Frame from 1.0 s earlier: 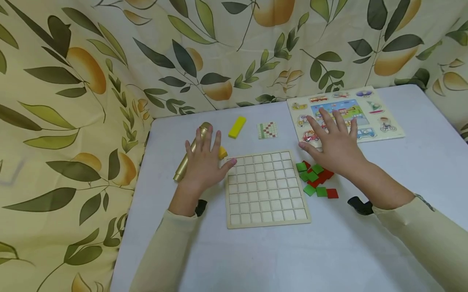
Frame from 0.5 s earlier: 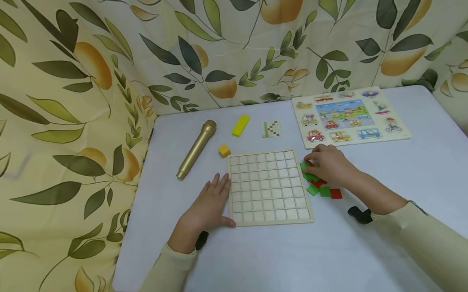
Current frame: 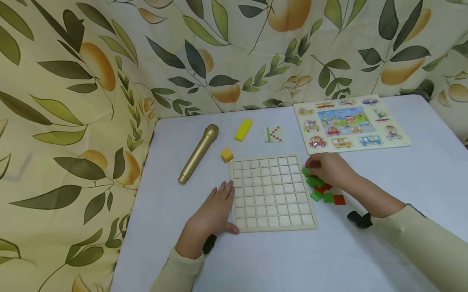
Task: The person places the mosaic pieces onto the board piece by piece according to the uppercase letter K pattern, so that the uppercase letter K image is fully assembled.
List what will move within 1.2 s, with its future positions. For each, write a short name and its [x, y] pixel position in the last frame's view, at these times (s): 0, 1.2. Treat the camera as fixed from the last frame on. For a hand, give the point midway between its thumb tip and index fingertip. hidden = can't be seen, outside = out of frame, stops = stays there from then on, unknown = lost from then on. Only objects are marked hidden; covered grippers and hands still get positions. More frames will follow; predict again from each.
green square mosaic tile: [306, 172] [247, 164]
right hand: [313, 170] [257, 162]

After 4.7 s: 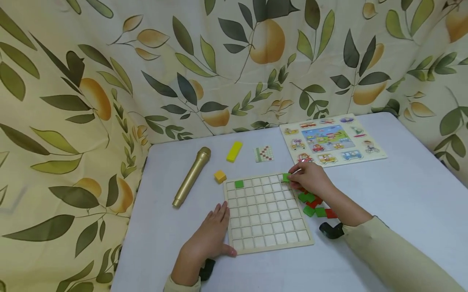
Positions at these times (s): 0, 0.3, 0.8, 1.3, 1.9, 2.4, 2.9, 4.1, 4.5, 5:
green square mosaic tile: [286, 178] [266, 181] [246, 189] [239, 191] stops
green square mosaic tile: [314, 189] [314, 189] [314, 189] [314, 189] [314, 189] [314, 189] hidden [314, 189] [313, 186] [296, 184]
right hand: [296, 176] [276, 179] [256, 186] [249, 190] [249, 190] [249, 190] [281, 181] [321, 190] [319, 186] [305, 181]

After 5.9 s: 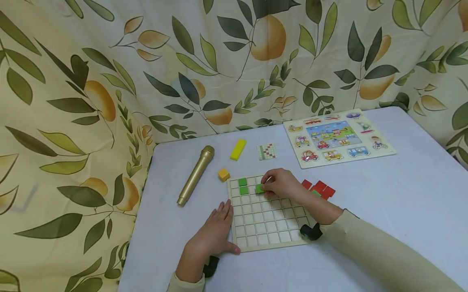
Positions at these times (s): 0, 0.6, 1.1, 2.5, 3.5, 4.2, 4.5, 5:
green square mosaic tile: [260, 188] [246, 197] stops
green square mosaic tile: [316, 194] [316, 194] [316, 194] hidden [314, 196] [312, 194] [306, 190] [281, 193]
right hand: [270, 186] [255, 195] [254, 197] [278, 187] [321, 194] [319, 193] [314, 189] [290, 190]

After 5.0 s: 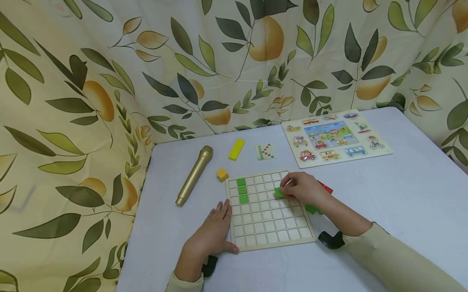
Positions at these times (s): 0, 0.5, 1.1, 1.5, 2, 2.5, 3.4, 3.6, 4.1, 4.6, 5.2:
green square mosaic tile: [279, 193] [261, 197] [248, 205] stops
right hand: [288, 189] [271, 195] [257, 203] [255, 206] [255, 206] [262, 202] [318, 205] [325, 206] [329, 209] [330, 210] [323, 204]

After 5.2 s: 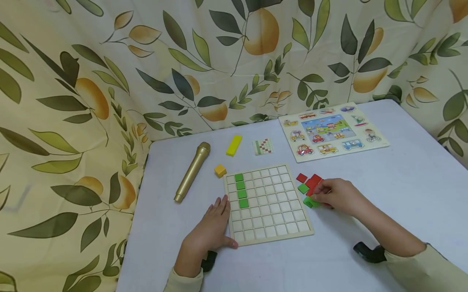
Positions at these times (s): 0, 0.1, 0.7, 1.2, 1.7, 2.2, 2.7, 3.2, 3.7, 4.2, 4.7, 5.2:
green square mosaic tile: [314, 202] [308, 200] [276, 202] [255, 208] [246, 212] stops
right hand: [320, 198] [315, 198] [286, 199] [265, 205] [256, 210] [255, 211] [256, 210] [278, 202] [304, 199] [315, 201] [317, 205] [315, 201]

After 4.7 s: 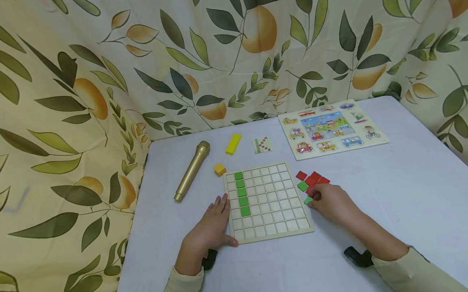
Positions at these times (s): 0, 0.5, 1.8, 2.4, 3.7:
green square mosaic tile: [309, 200] [309, 199] [271, 202] [253, 216] [246, 221]
right hand: [316, 203] [315, 199] [280, 199] [262, 213] [255, 218]

